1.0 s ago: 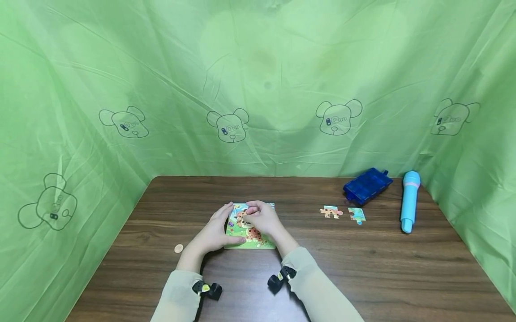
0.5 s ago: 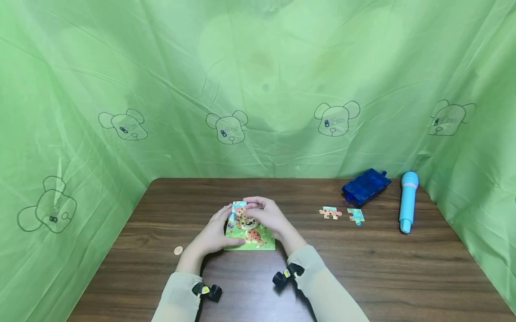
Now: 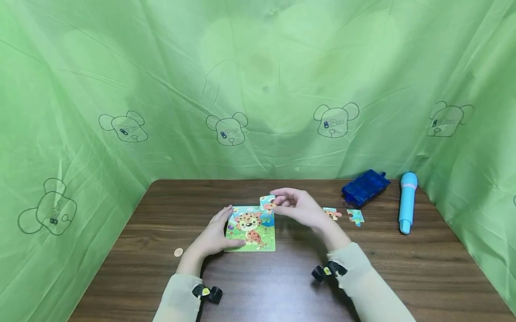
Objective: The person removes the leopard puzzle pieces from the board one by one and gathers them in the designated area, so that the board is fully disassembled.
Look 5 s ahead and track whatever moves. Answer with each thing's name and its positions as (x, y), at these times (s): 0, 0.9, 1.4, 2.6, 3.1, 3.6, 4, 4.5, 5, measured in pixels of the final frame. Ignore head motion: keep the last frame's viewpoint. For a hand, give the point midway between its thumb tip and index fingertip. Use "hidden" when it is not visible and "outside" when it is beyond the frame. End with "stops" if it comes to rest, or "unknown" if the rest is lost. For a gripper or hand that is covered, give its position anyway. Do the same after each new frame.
corner puzzle piece with sky and leopard ear: (268, 203) (310, 208) (307, 211) stops
right hand: (271, 203) (313, 208) (311, 212) (310, 212) (308, 209) (294, 208) (284, 214) (270, 225) (266, 227)

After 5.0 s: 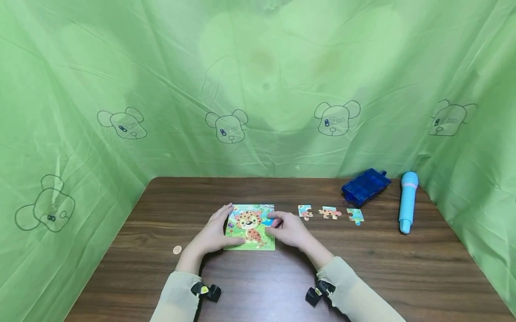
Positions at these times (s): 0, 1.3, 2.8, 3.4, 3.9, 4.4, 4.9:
right hand: (265, 226) (267, 230) (268, 225) (271, 223) (272, 222) (274, 221) (277, 220)

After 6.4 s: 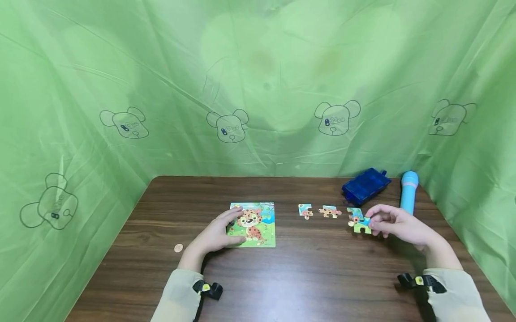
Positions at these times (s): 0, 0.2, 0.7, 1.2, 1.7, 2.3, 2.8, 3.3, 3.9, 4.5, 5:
edge puzzle piece with blue pond and grass: (361, 224) (361, 228) (361, 232) (361, 234) stops
right hand: (370, 223) (370, 226) (368, 229) (368, 231) (369, 233) (367, 235) (368, 236) (365, 223) (296, 222) (257, 216) (255, 223)

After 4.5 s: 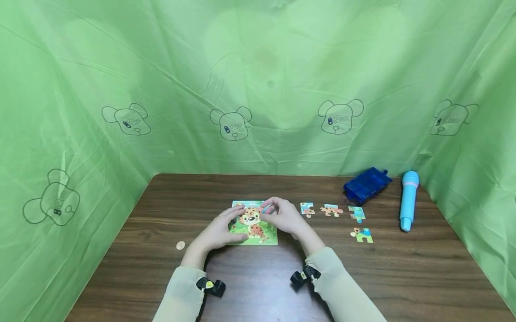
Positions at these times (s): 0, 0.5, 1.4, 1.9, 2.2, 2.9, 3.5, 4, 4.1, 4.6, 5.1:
puzzle piece with leopard face: (253, 219) (253, 219) (253, 218) (254, 219) (254, 219) (254, 218) (253, 216) (254, 215) (254, 216) (261, 216) (291, 219)
right hand: (260, 214) (258, 221) (256, 223) (256, 223) (256, 223) (257, 222) (258, 220) (259, 218) (259, 218) (266, 215) (295, 216)

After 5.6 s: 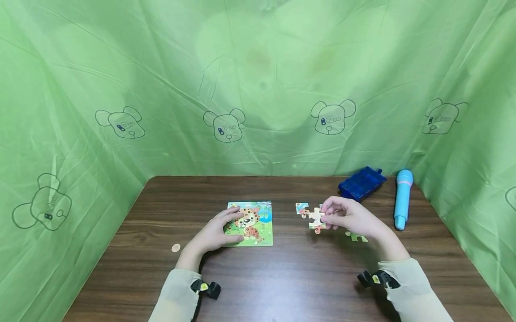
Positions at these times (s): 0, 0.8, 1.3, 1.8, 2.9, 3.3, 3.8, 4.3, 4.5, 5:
puzzle piece with leopard face: (317, 220) (332, 223) (331, 225) (331, 226) (331, 229) stops
right hand: (322, 218) (337, 221) (336, 224) stops

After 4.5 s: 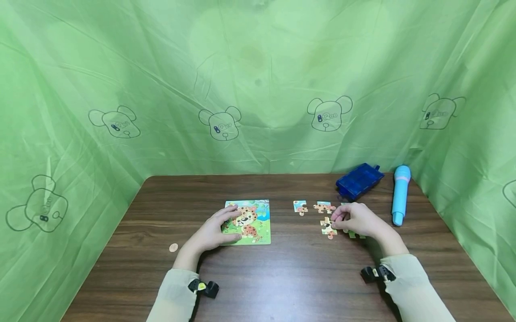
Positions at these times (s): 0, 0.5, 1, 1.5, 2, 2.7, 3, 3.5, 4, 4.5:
right hand: (333, 225) (332, 224) (326, 216) (300, 225) (263, 228) (239, 219) (236, 222) (237, 223) stops

